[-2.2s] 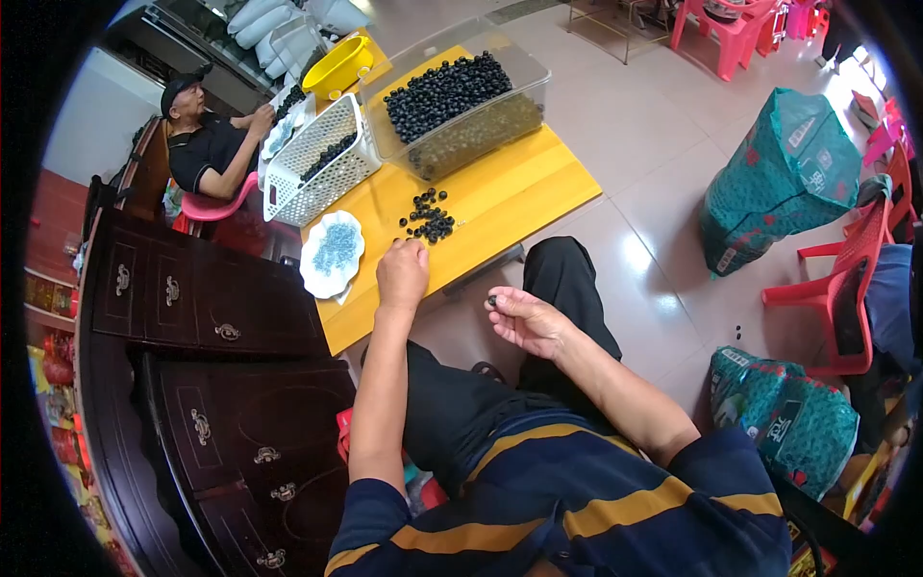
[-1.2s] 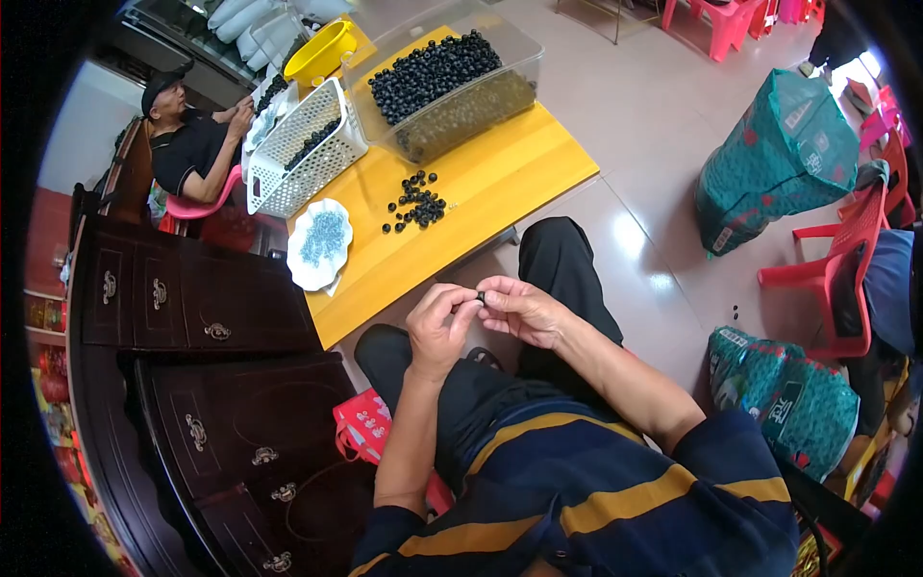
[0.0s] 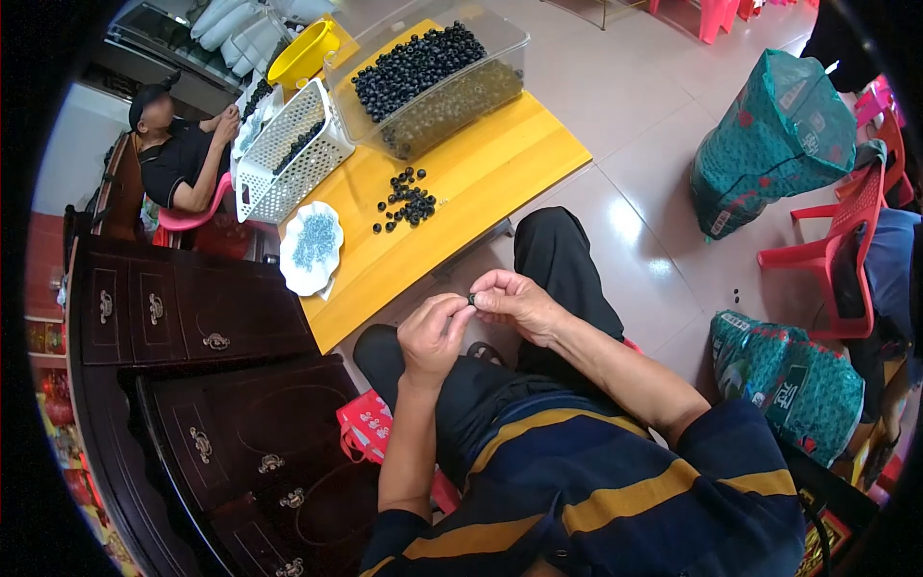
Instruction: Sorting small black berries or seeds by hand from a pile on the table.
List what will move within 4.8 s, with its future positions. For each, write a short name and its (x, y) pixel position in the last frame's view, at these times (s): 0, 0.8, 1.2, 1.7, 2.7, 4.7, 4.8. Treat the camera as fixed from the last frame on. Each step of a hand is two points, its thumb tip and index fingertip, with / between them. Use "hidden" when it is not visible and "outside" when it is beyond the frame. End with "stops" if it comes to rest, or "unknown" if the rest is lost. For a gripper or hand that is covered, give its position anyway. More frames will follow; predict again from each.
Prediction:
small black round cap: (472, 299) (472, 323) (470, 323) (467, 325) (471, 327) hidden hidden
left hand: (470, 309)/(461, 303) (479, 337)/(473, 318) (477, 334)/(468, 321) (476, 338)/(467, 317) (472, 333)/(468, 321) (419, 227)/(412, 219) (419, 227)/(414, 219)
right hand: (479, 297)/(475, 291) (479, 318)/(481, 309) (476, 320)/(482, 312) (474, 318)/(477, 315) (479, 321)/(480, 314) (479, 304)/(481, 307) (477, 304)/(479, 307)

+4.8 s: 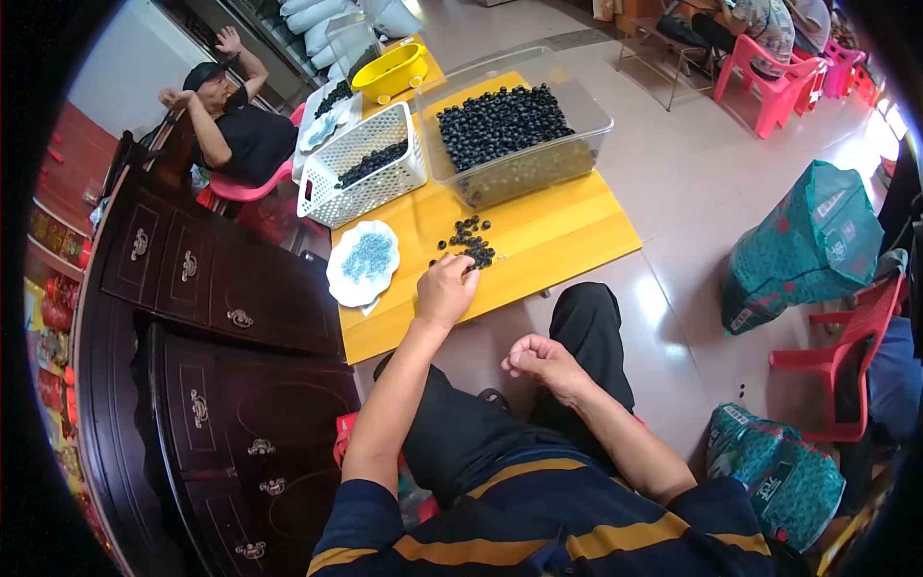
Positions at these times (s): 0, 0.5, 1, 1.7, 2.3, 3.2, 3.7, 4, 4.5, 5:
small black round cap: hidden (503, 328) (514, 350) (514, 360) (514, 357) (517, 356) (517, 353) (515, 354) hidden hidden
left hand: (474, 272)/(471, 263) (503, 333)/(499, 321) (513, 356)/(514, 344) (505, 364)/(513, 342) (509, 359)/(509, 332) (512, 359)/(514, 341) (513, 360)/(509, 355) (511, 357)/(505, 357) (509, 360)/(502, 359) (510, 358)/(507, 350)
right hand: (512, 356)/(513, 359) (524, 335)/(515, 337) (523, 341)/(516, 341) (520, 352)/(512, 355) (522, 352)/(510, 355) (524, 350)/(513, 350) (523, 348)/(515, 350) (520, 348)/(514, 351) (520, 348)/(515, 352) (522, 353)/(517, 359)

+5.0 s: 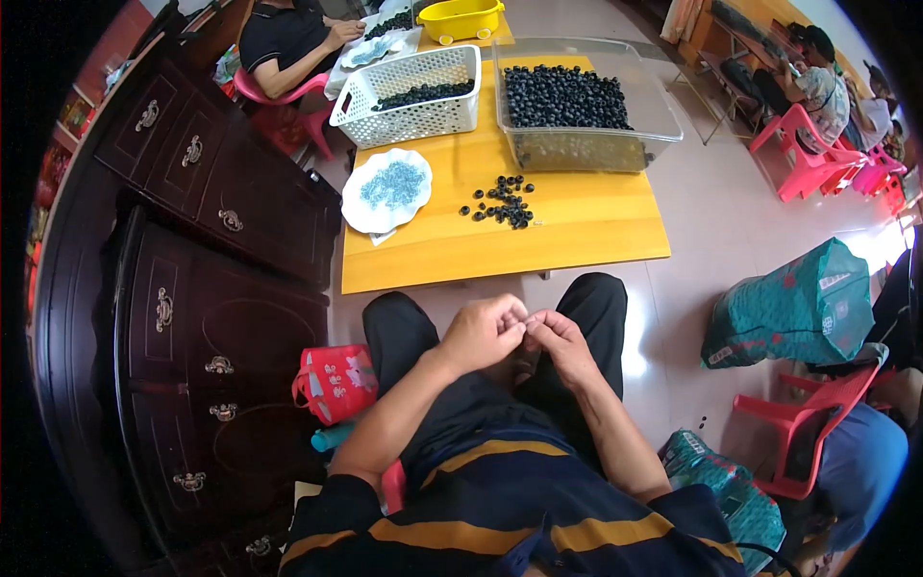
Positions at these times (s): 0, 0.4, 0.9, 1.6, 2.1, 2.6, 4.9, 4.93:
small black round cap: hidden hidden hidden (545, 314) (539, 313) (539, 312) (518, 329) (518, 327)
left hand: (522, 326)/(521, 317) (513, 173)/(522, 152) (549, 313)/(553, 299) (497, 245)/(494, 243) (496, 239)/(494, 228) (530, 223)/(532, 212) (514, 328)/(513, 316) (512, 317)/(510, 305)
right hand: (532, 325)/(524, 330) (531, 320)/(525, 324) (549, 309)/(539, 313) (553, 305)/(539, 314) (548, 307)/(532, 306) (547, 308)/(532, 307) (522, 331)/(514, 323) (524, 329)/(515, 320)

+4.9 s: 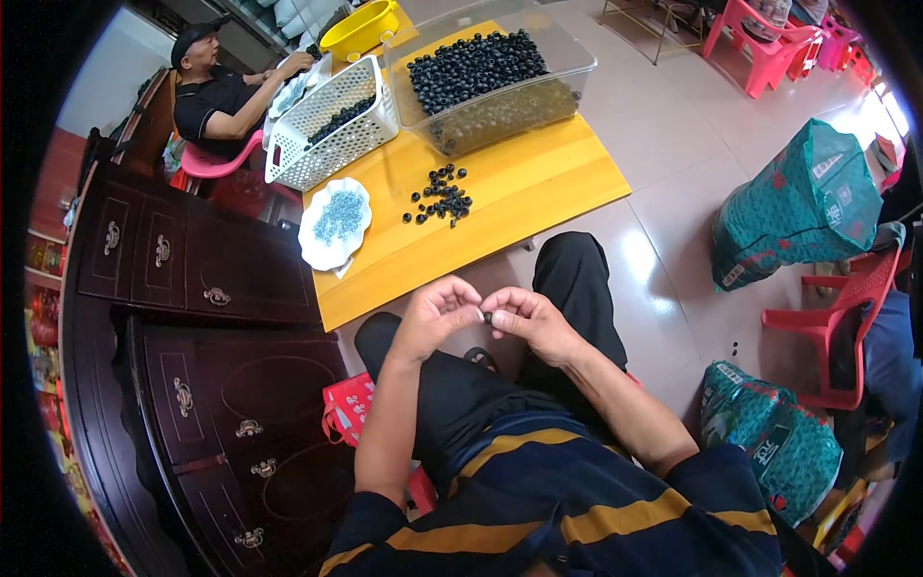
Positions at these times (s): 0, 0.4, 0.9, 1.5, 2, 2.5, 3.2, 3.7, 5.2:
small black round cap: (487, 317) (500, 296) (497, 296) (495, 299) (498, 294) (504, 292) (493, 304) (492, 310) (489, 338)
left hand: (478, 309)/(474, 297) (456, 228)/(447, 219) (450, 237)/(444, 237) (469, 298)/(468, 293) (467, 304)/(465, 297) (455, 298)/(454, 289) (479, 311)/(478, 302) (482, 316)/(480, 310) (495, 351)/(490, 341)
right hand: (493, 318)/(484, 311) (509, 294)/(494, 290) (505, 294)/(496, 290) (504, 297)/(495, 289) (507, 291)/(498, 285) (512, 290)/(503, 284) (506, 300)/(496, 293) (502, 305)/(495, 301) (496, 333)/(506, 325)

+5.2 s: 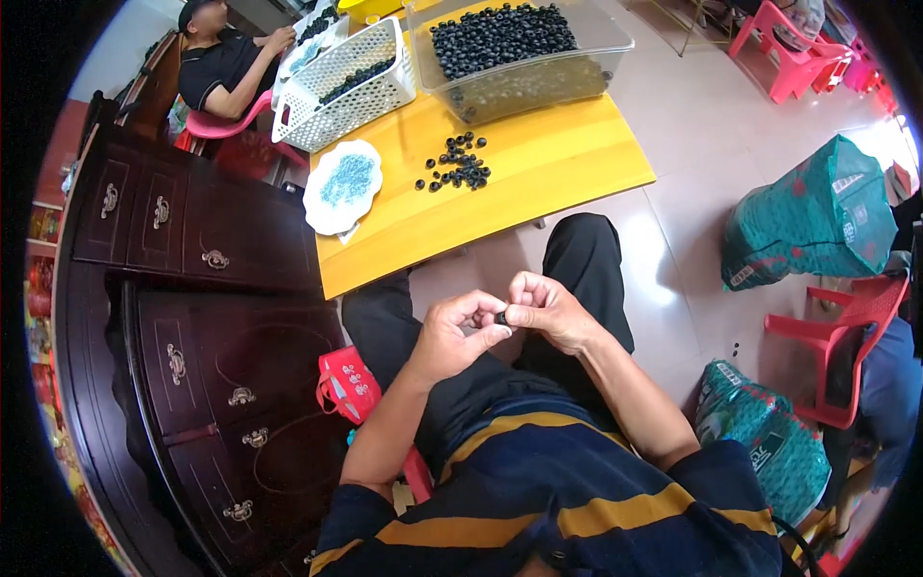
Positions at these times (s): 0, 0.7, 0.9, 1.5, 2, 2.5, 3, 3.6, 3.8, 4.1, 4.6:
left hand: (506, 331)/(501, 320) (398, 217)/(402, 205) (315, 106)/(305, 97) (364, 191)/(355, 178) (357, 188)/(349, 180) (371, 166)/(361, 158) (366, 166)/(357, 173) stops
right hand: (509, 312)/(518, 305) (506, 301)/(505, 309) (508, 293)/(509, 302) (509, 293)/(510, 301) (510, 293)/(511, 298) (512, 290)/(513, 296) (512, 292)/(513, 298) (439, 237)/(447, 192) (436, 228)/(444, 179) (434, 245)/(443, 193) (441, 246)/(450, 195)

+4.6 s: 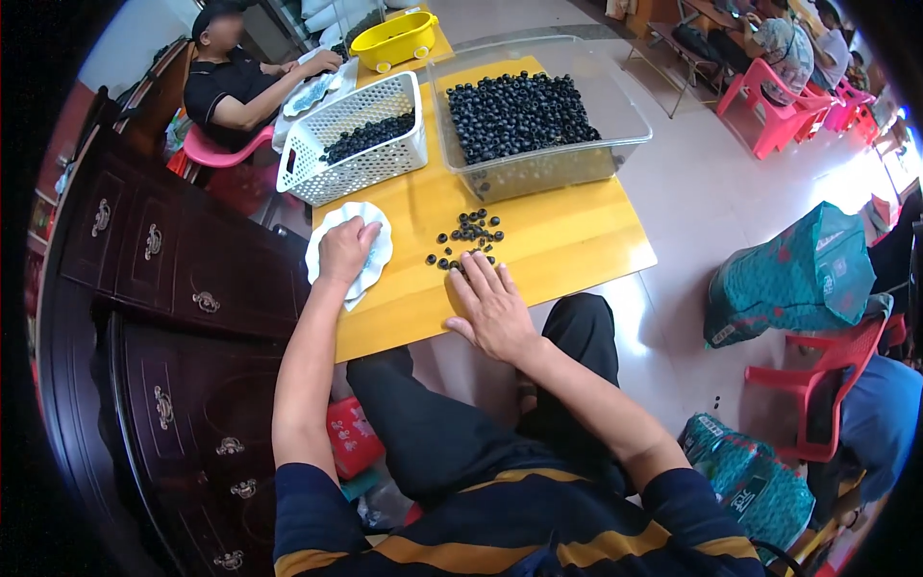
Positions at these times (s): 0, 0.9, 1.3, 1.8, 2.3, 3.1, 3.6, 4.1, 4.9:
small black round cap: hidden hidden hidden hidden hidden (483, 273) (531, 304) (531, 358) (523, 365)
left hand: (377, 228)/(361, 236) (480, 220)/(458, 230) (435, 207)/(420, 220) (374, 245)/(367, 234) (407, 282)/(401, 270) (409, 309)/(406, 304) (441, 330)/(439, 328) (507, 367)/(509, 357) (514, 373)/(521, 360)
right hand: (449, 321)/(460, 271) (453, 335)/(463, 283) (446, 334)/(455, 284) (456, 328)/(462, 281) (474, 318)/(477, 281) (490, 280)/(492, 266) (533, 310)/(537, 300) (539, 362)/(529, 350) (528, 367)/(524, 358)

